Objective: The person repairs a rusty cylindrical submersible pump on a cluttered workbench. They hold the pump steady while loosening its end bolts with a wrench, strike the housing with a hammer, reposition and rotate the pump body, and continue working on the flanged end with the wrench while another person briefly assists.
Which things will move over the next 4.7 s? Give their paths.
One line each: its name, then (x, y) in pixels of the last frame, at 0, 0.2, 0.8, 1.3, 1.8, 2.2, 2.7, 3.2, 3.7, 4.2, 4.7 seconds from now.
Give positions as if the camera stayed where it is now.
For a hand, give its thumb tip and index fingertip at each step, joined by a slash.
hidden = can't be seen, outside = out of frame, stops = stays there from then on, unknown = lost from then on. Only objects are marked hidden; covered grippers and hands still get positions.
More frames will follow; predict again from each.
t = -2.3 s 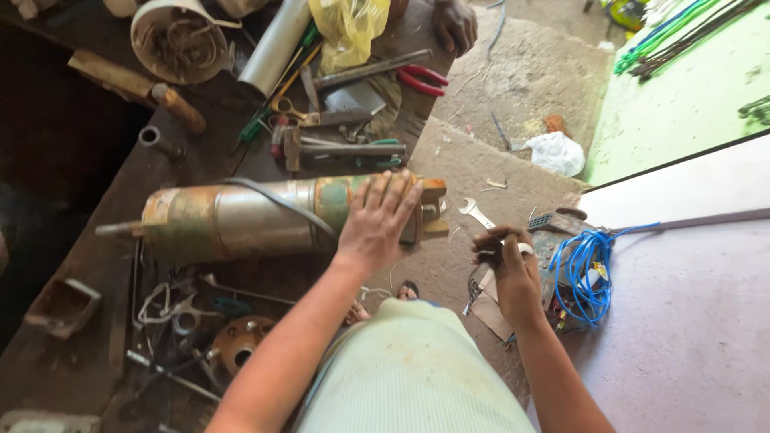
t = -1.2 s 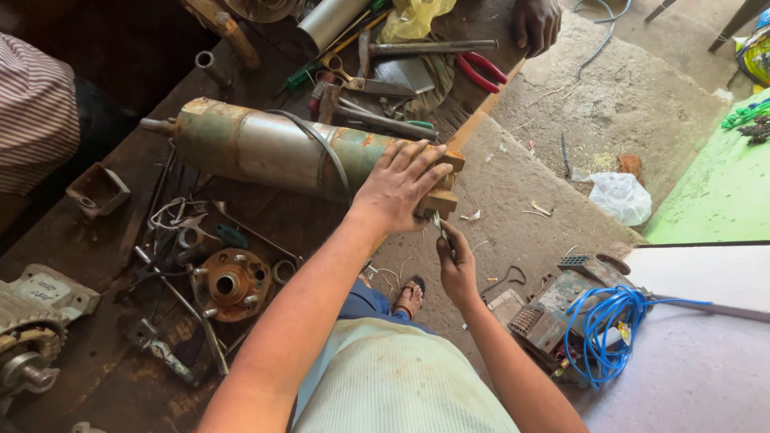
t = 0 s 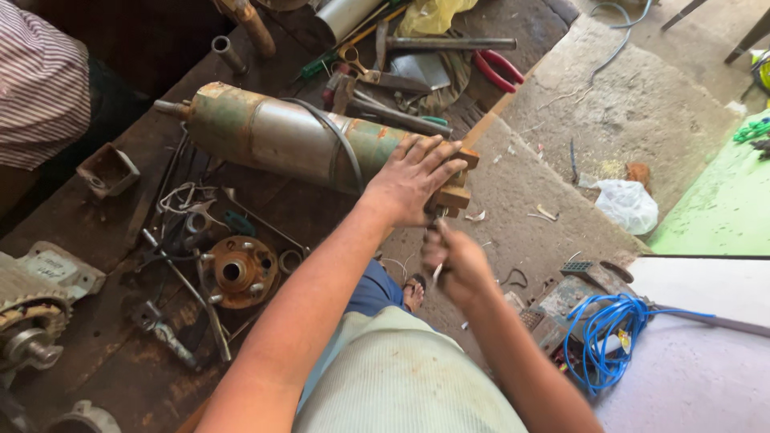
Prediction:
rusty cylindrical submersible pump: (318, 144) (320, 147) (328, 165) (333, 168) (338, 173) (336, 172) (340, 178) (342, 180) (340, 181) (347, 187) (348, 190)
silver open-ended wrench: (438, 247) (440, 253) (458, 251) (453, 256) (457, 273) (455, 266) (445, 277) (454, 269) (452, 263) (456, 275) (458, 286)
left hand: (432, 220)/(463, 157) (429, 223)/(465, 163) (437, 239)/(468, 181) (438, 239)/(470, 185) (442, 241)/(470, 187) (436, 242)/(468, 188) (436, 243)/(469, 193) (433, 245)/(470, 195) (442, 238)/(470, 193) (439, 250)/(473, 201) (436, 253)/(475, 205)
right hand: (443, 219)/(437, 226) (442, 249)/(436, 249) (459, 238)/(448, 239) (453, 236)/(445, 249) (457, 257)/(443, 258) (457, 244)/(447, 249) (449, 273)/(434, 284) (459, 256)/(444, 265) (446, 240)/(449, 249) (461, 262)/(445, 270) (462, 279)/(446, 282)

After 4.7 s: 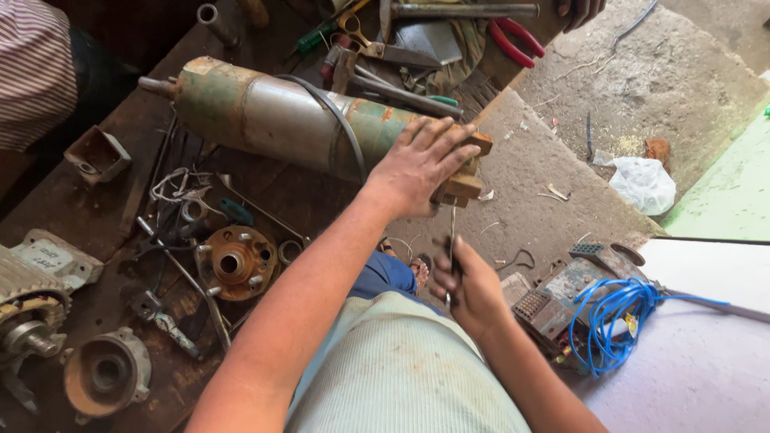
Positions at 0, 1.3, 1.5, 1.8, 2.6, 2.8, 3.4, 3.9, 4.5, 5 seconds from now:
rusty cylindrical submersible pump: (316, 126) (321, 124) (320, 122) (319, 110) (312, 107) (313, 107) (317, 100) (316, 102) (305, 100) (308, 107)
silver open-ended wrench: (452, 247) (460, 242) (455, 224) (451, 219) (462, 221) (455, 214) (451, 208) (446, 218) (453, 214) (452, 224)
left hand: (427, 207)/(475, 146) (432, 205)/(476, 144) (437, 202)/(475, 137) (438, 192)/(474, 125) (441, 195)/(480, 124) (445, 194)/(479, 120) (434, 177)/(476, 113) (443, 157)/(476, 114) (442, 187)/(470, 117) (440, 161)/(471, 125)
right hand: (458, 239)/(438, 242) (463, 239)/(444, 240) (461, 212)/(446, 217) (455, 206)/(444, 218) (461, 230)/(454, 216) (454, 221)/(452, 207) (451, 196)/(439, 211) (454, 207)/(441, 215) (454, 215)/(439, 220) (448, 223)/(446, 240)

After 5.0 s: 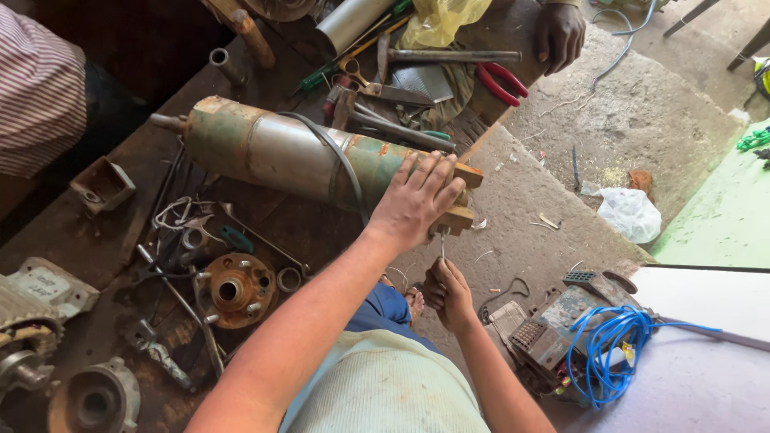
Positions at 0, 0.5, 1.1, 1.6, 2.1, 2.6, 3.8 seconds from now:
silver open-ended wrench: (443, 261) (448, 265) (451, 261) (448, 252) (449, 259) (460, 251) (446, 265)
left hand: (432, 207)/(458, 177) (449, 210)/(469, 182) (440, 233)/(466, 176) (439, 228)/(466, 170) (442, 211)/(464, 178) (456, 213)/(476, 178) (452, 218)/(470, 190)
right hand: (440, 260)/(438, 275) (453, 254)/(444, 269) (450, 261)/(427, 261) (445, 257)/(424, 261) (456, 259)/(450, 276) (469, 252)/(473, 270) (450, 257)/(439, 275)

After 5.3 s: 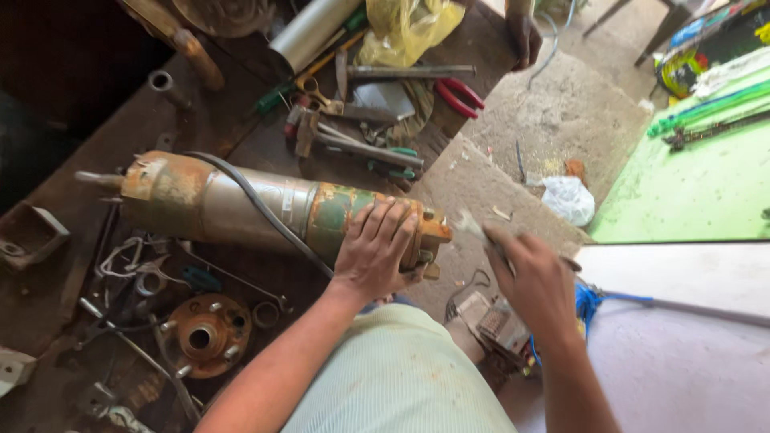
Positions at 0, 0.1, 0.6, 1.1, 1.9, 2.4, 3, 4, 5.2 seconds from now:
rusty cylindrical submersible pump: (274, 213) (275, 218) (266, 224) (270, 231) (280, 232) (287, 235) (282, 243) (330, 235) (322, 217)
silver open-ended wrench: (505, 247) (493, 232) (471, 210) (430, 221) (419, 214) (411, 205) (469, 194) hidden (550, 325)
left hand: (422, 267)/(414, 209) (424, 275)/(416, 218) (435, 264)/(428, 220) (435, 256)/(424, 229) (427, 259)/(416, 233) (414, 256)/(411, 231) (395, 272)/(378, 255) (178, 205)/(175, 179) (184, 165)/(180, 171)
right hand: (489, 252)/(489, 230) (477, 238)/(474, 220) (448, 229)/(450, 222) (448, 223)/(449, 219) (425, 219)/(434, 201) (417, 214)/(419, 192) (470, 198)/(469, 205) unknown

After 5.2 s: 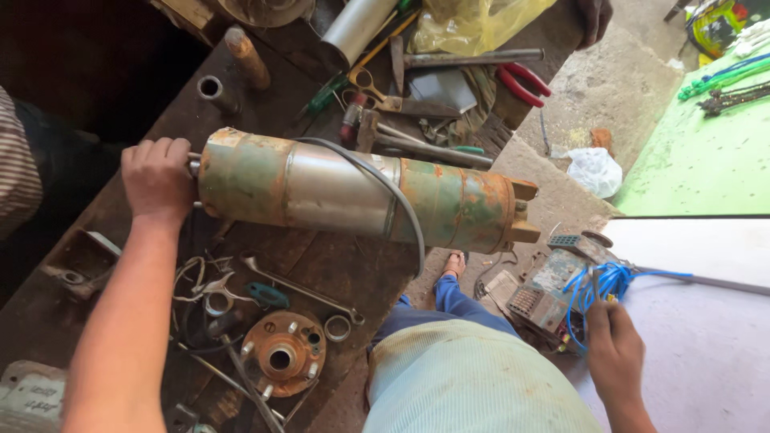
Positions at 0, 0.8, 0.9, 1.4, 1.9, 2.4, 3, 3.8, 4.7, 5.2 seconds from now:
rusty cylindrical submersible pump: (355, 192) (347, 221) (346, 222) (349, 225) (347, 247) (346, 249) (342, 221) (342, 205) (326, 207) (326, 207)
silver open-ended wrench: (605, 301) (560, 189) (560, 191) (539, 193) (542, 228) (546, 235) (524, 169) (516, 141) (493, 115) (402, 130)
left hand: (197, 140)/(193, 147) (208, 187)/(186, 189) (209, 187)/(188, 190) (206, 227)/(189, 207) (192, 218)/(186, 223) (186, 216)/(184, 229) (194, 165)/(185, 173) (199, 171)/(194, 162) (351, 309)/(345, 298) (353, 359)/(344, 354)
right hand: (596, 305)/(586, 313) (549, 205)/(525, 211) (547, 207)/(522, 213) (534, 203)/(528, 211) (539, 234)/(534, 236) (537, 247)/(538, 254) (523, 174)/(522, 190) (513, 145)/(507, 162) (487, 122)/(485, 132) (403, 128)/(411, 113)

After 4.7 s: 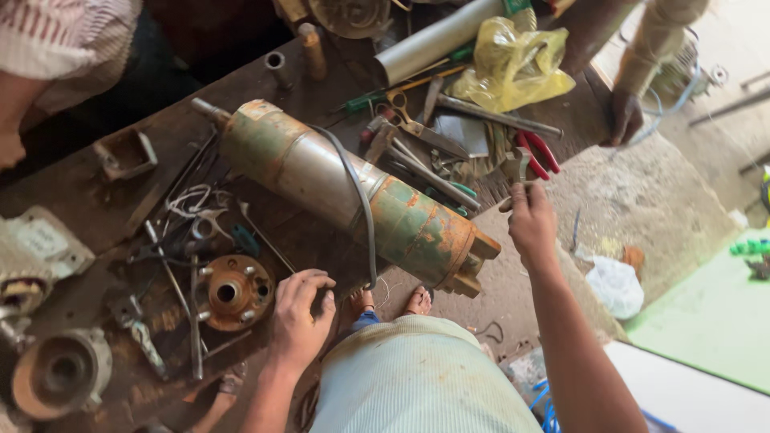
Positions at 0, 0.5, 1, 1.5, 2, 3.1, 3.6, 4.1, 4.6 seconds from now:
rusty cylindrical submersible pump: (346, 192) (346, 192) (346, 192) (346, 192) (359, 195) (346, 198) (342, 196) (331, 199) (330, 195)
silver open-ended wrench: (520, 180) (436, 164) (451, 171) (470, 180) stops
steel-handled hammer with blocky rusty head: (414, 166) (414, 166) (412, 163) (578, 304) (548, 357) outside outside (586, 334) (583, 348)
left hand: (329, 295)/(328, 282) (312, 339)/(306, 330) (331, 319)/(328, 310) (246, 233)/(251, 220) (211, 127)/(223, 88) (252, 138)/(248, 134) (245, 153)/(243, 137) (233, 167)/(232, 145) (226, 160)/(228, 140)
right hand: (516, 188)/(513, 196) (441, 166)/(453, 156) (428, 163)/(440, 151) (557, 313)/(552, 307) (524, 383)/(528, 378) (597, 431)/(583, 430) outside (556, 366)/(556, 367) (540, 367)/(544, 367)

